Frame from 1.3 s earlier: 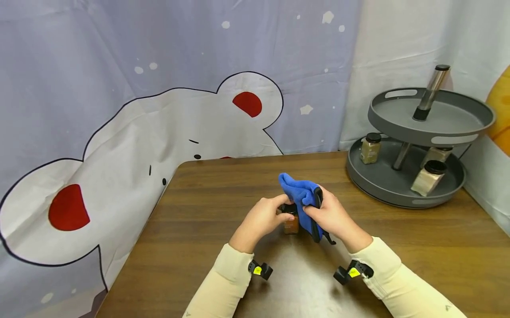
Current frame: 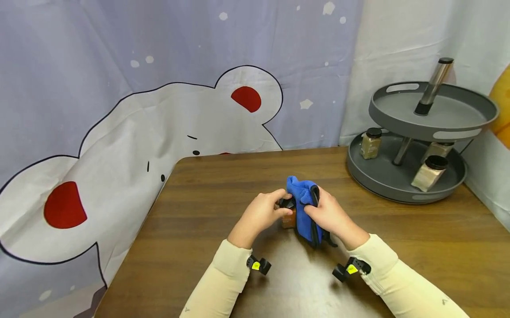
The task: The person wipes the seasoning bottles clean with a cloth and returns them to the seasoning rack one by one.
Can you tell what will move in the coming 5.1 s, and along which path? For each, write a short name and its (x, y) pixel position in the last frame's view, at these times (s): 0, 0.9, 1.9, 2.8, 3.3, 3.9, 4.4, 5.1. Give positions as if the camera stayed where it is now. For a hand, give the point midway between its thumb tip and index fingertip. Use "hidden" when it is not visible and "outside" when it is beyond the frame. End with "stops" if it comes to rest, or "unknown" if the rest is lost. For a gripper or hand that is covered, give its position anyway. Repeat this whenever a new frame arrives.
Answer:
blue cloth with black trim: (306, 209) (306, 204) (305, 215) (318, 195) (314, 199) (309, 198) (307, 209) (308, 207)
right hand: (305, 195) (306, 194) (304, 204) (320, 187) (317, 189) (310, 190) (306, 199) (306, 197)

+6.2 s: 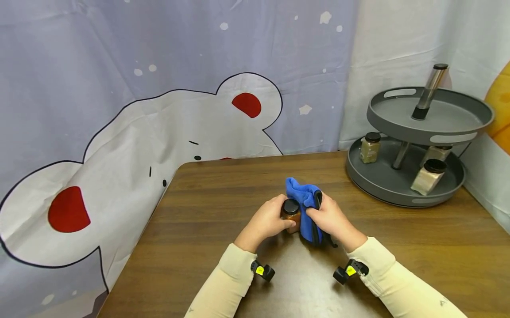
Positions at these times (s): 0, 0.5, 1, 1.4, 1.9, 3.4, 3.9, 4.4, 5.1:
blue cloth with black trim: (307, 208) (310, 203) (325, 189) (324, 191) (323, 191) (307, 212) (308, 206) stops
left hand: (292, 213) (292, 213) (294, 200) (296, 201) (296, 205) (291, 212) stops
right hand: (305, 199) (314, 194) (330, 180) (327, 182) (327, 183) (305, 205) (307, 201) stops

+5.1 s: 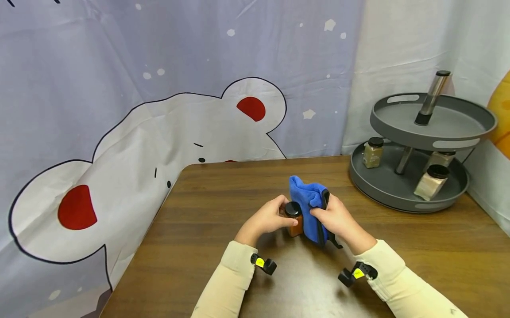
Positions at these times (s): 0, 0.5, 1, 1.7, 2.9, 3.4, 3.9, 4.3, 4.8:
blue cloth with black trim: (311, 207) (314, 213) (323, 199) (323, 199) (315, 203) (312, 211) (311, 210) (315, 209) (325, 196)
orange spice jar with black lid: (293, 219) (293, 218) (285, 214) (289, 209) (294, 214) stops
left hand: (293, 215) (292, 214) (286, 203) (293, 203) (293, 212) stops
right hand: (309, 200) (312, 204) (325, 190) (326, 189) (315, 195) (310, 203) (310, 201) (317, 199) (328, 187)

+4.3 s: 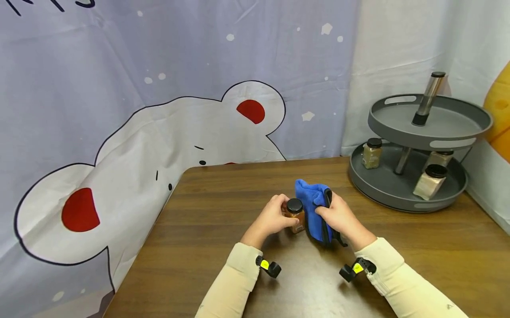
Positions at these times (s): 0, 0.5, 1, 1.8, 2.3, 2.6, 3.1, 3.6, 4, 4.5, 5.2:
blue cloth with black trim: (315, 209) (324, 196) (322, 193) (309, 174) (303, 181) (310, 185) (305, 205) (303, 196) (299, 196) (316, 182) (302, 184)
orange spice jar with black lid: (296, 216) (295, 215) (291, 213) (267, 171) (270, 175) (282, 179) (282, 193) (280, 183) (267, 175) (268, 178) (292, 207)
left hand: (294, 213) (296, 215) (292, 210) (267, 168) (273, 171) (286, 179) (286, 197) (284, 184) (269, 171) (269, 174) (298, 196)
right hand: (317, 199) (327, 187) (325, 183) (311, 172) (303, 181) (306, 178) (298, 191) (299, 188) (298, 187) (316, 173) (303, 194)

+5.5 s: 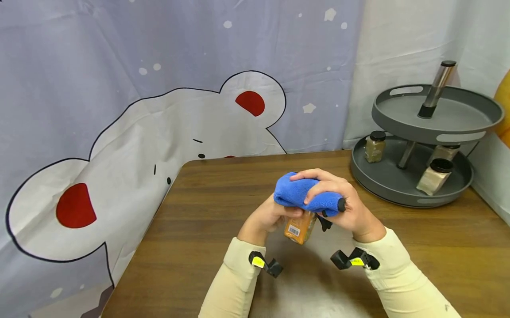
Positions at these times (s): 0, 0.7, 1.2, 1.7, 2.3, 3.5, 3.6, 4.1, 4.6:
blue cloth with black trim: (307, 194) (308, 185) (323, 178) (338, 182) (332, 215) (341, 241) stops
orange spice jar with black lid: (299, 224) (311, 213) (312, 200) (292, 190) (282, 186) (289, 187) (290, 187) (293, 191) (340, 167)
left hand: (305, 200) (319, 203) (314, 198) (295, 185) (285, 179) (285, 177) (286, 178) (288, 181) (260, 183)
right hand: (311, 205) (311, 187) (323, 174) (338, 170) (323, 218) (302, 159) (296, 164) (289, 178) (342, 154)

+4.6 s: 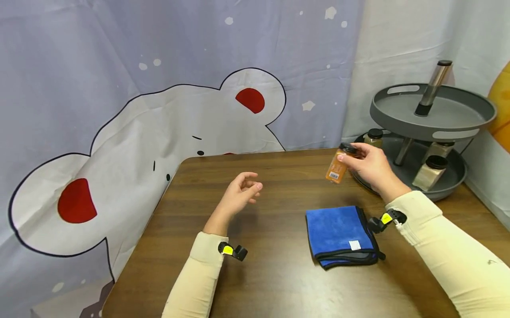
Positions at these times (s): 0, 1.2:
orange spice jar with black lid: (339, 163) (387, 166)
left hand: (260, 179) (219, 187)
right hand: (341, 151) (387, 157)

